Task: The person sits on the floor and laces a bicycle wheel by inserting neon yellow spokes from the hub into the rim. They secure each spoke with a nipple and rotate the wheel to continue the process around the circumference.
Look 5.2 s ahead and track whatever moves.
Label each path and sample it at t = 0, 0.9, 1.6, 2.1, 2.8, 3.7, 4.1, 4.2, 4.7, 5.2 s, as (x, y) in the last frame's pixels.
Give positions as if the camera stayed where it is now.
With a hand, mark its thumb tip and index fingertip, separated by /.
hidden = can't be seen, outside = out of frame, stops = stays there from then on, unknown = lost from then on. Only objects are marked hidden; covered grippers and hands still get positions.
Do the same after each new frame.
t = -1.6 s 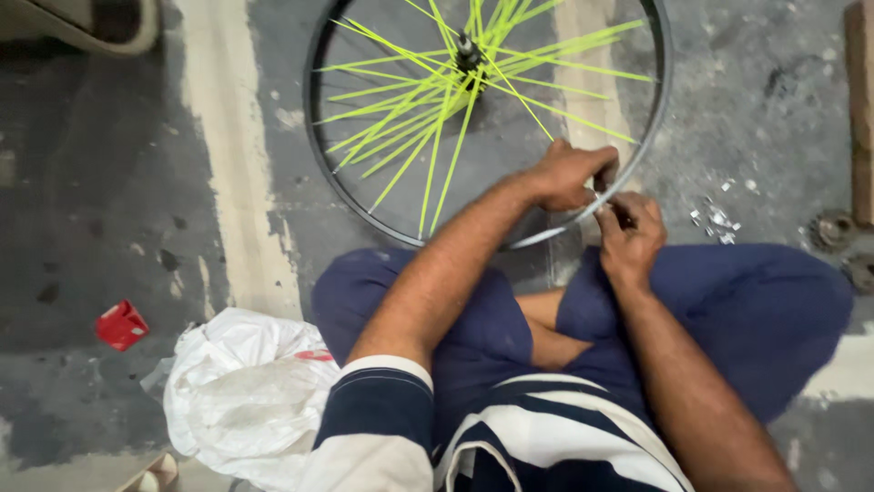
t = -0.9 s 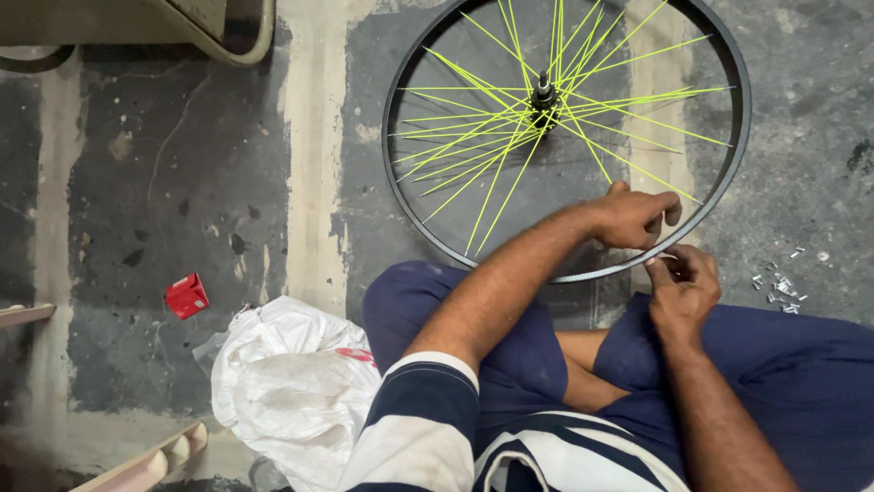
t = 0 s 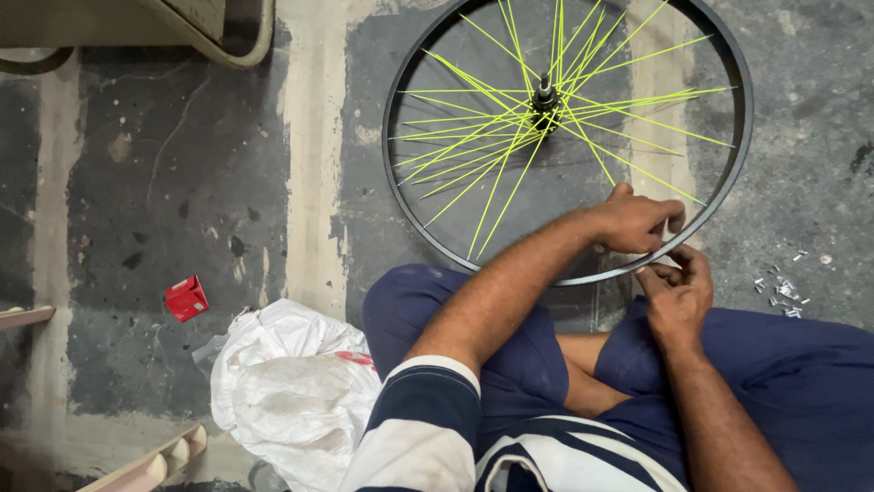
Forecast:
bicycle wheel with neon yellow spokes: (565, 116) (565, 111) (577, 132) (565, 126) (561, 119) stops
left hand: (656, 246)/(672, 230) (658, 244)/(675, 222) (546, 190)/(546, 172) (522, 190)/(510, 167) (530, 178)/(515, 162) (538, 185)/(530, 176) (535, 174)/(512, 166) (533, 175)/(509, 161) (538, 171)/(507, 152) (532, 182)/(508, 157)
right hand: (640, 269)/(671, 247) (641, 266)/(672, 242) (661, 246)/(698, 230) (549, 130)/(541, 119) (550, 128)/(543, 124) (544, 124)/(525, 142) (529, 166)/(522, 173) (526, 174)/(521, 175) (525, 173)/(526, 172) (519, 187)/(519, 179)

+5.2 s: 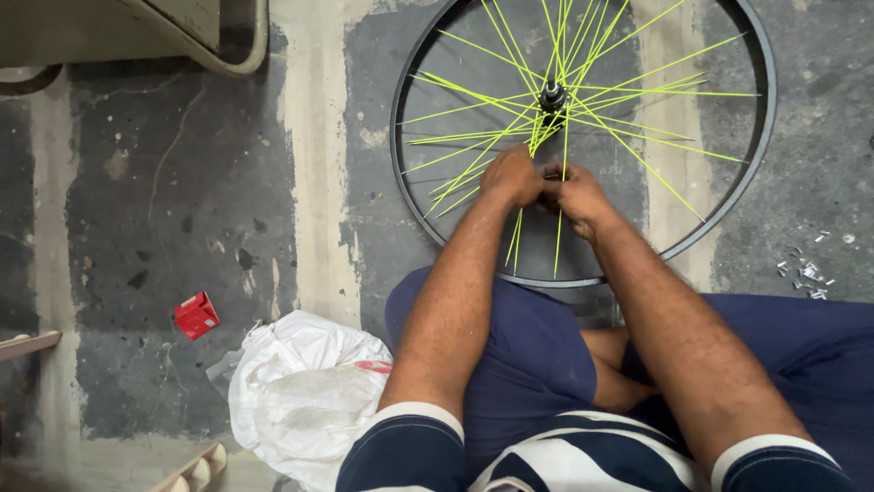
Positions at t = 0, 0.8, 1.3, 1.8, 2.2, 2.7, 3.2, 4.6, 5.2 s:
left hand: (550, 180)/(523, 155) (537, 179)/(521, 167) (538, 174)/(530, 163) (539, 168)/(511, 154) (597, 193)/(565, 177) (630, 209)/(624, 200) (658, 228)/(648, 214) (680, 227)/(657, 220) (691, 225)/(672, 215)
right hand: (535, 185)/(535, 177) (525, 203)/(517, 197) (515, 197)/(513, 186) (594, 226)/(599, 209) (631, 237)/(628, 222) (658, 232)/(658, 213) (830, 278)/(842, 248) outside outside

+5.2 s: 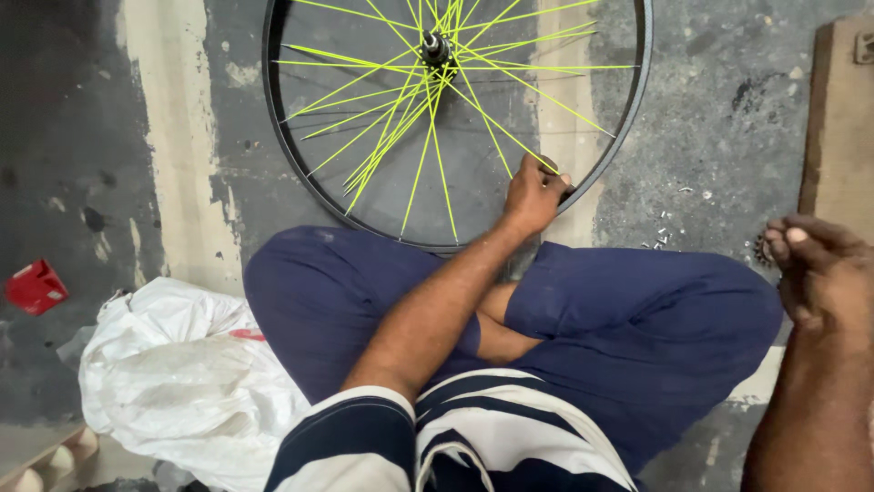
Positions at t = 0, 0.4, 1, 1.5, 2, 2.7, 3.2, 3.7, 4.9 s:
handful of silver spoke nipples: (778, 239) (626, 218) (597, 204) stops
left hand: (565, 177)/(550, 169) (569, 176)/(552, 165) (567, 174)/(551, 164) (570, 176)/(554, 166) (571, 176)/(554, 167) (566, 170)/(547, 160) (551, 177)/(533, 165) (539, 194)/(506, 175) (530, 201)/(514, 187)
right hand: (788, 235)/(785, 223) (635, 201)/(630, 187) (597, 196)/(599, 190) (588, 197)/(591, 188) (584, 200)/(588, 192) (581, 197)/(588, 191) (578, 198)/(588, 190) stops

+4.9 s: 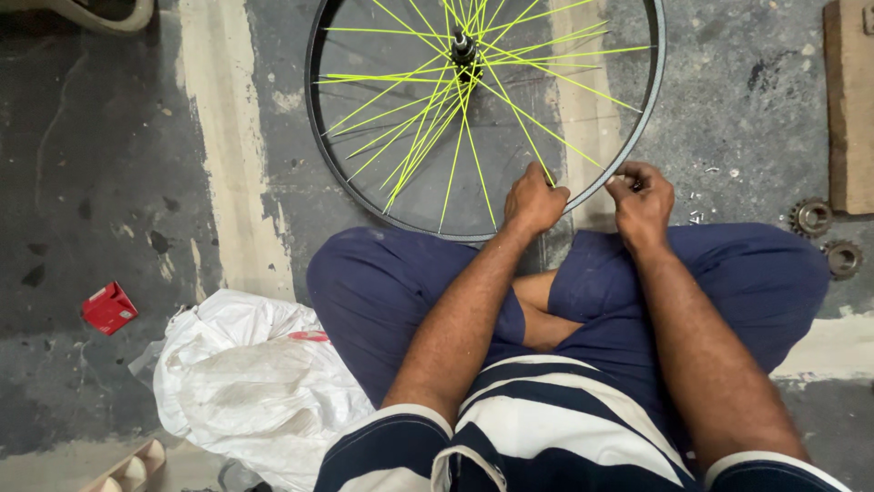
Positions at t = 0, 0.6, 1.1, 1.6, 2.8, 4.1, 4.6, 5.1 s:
handful of silver spoke nipples: (632, 183) (632, 183) (631, 183) (625, 189) (606, 198) (608, 197) (601, 202) (594, 200)
left hand: (562, 191)/(544, 179) (562, 190)/(546, 178) (561, 185)/(539, 171) (595, 176)/(599, 155) (591, 176)/(598, 156) (541, 206)/(527, 202) (574, 181)/(560, 172) (572, 171)/(563, 161)
right hand: (609, 178)/(617, 170) (608, 181)/(619, 169) (609, 179)/(615, 171) (597, 188)/(616, 167) (602, 189)/(599, 182) (601, 193)/(608, 184) (598, 193)/(601, 196) (597, 193)/(594, 186)

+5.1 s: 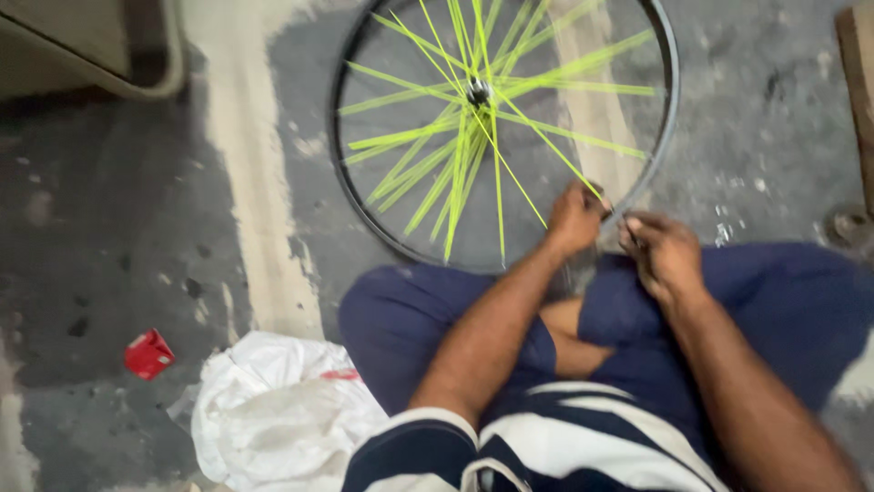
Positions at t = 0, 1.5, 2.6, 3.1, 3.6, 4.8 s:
left hand: (606, 201)/(595, 191) (600, 202)/(590, 193) (597, 198)/(586, 190) (616, 220)/(617, 195) (609, 211)/(619, 194) (609, 211)/(621, 191)
right hand: (634, 223)/(630, 216) (612, 226)/(618, 217) (611, 219)/(616, 212) (610, 225)/(617, 217) stops

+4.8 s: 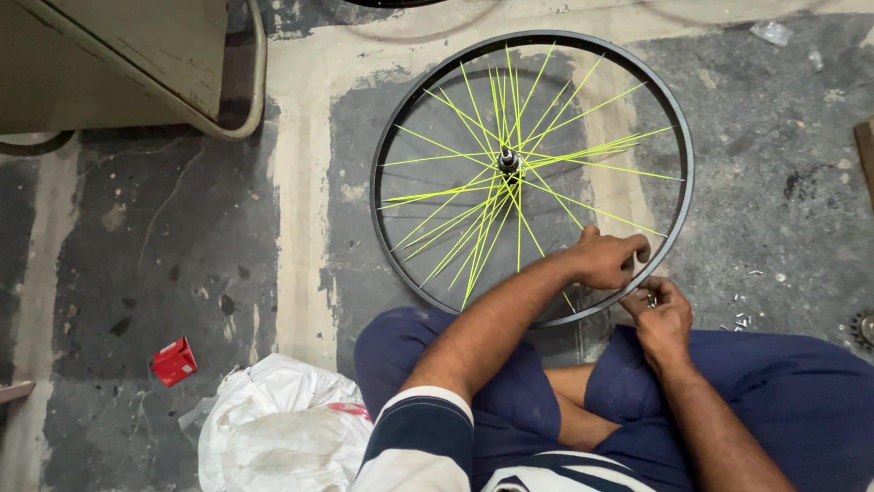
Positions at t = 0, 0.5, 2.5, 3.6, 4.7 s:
bicycle wheel with neon yellow spokes: (530, 175) (531, 176) (620, 163) (593, 173) (531, 163)
left hand: (627, 279)/(640, 262) (626, 280)/(639, 266) (655, 104)/(653, 54) (567, 167)/(575, 162) (506, 146)/(511, 142)
right hand: (622, 296)/(636, 287) (622, 298)/(635, 288) (631, 286)/(634, 237) (628, 243)/(655, 258) (565, 237)/(584, 249)

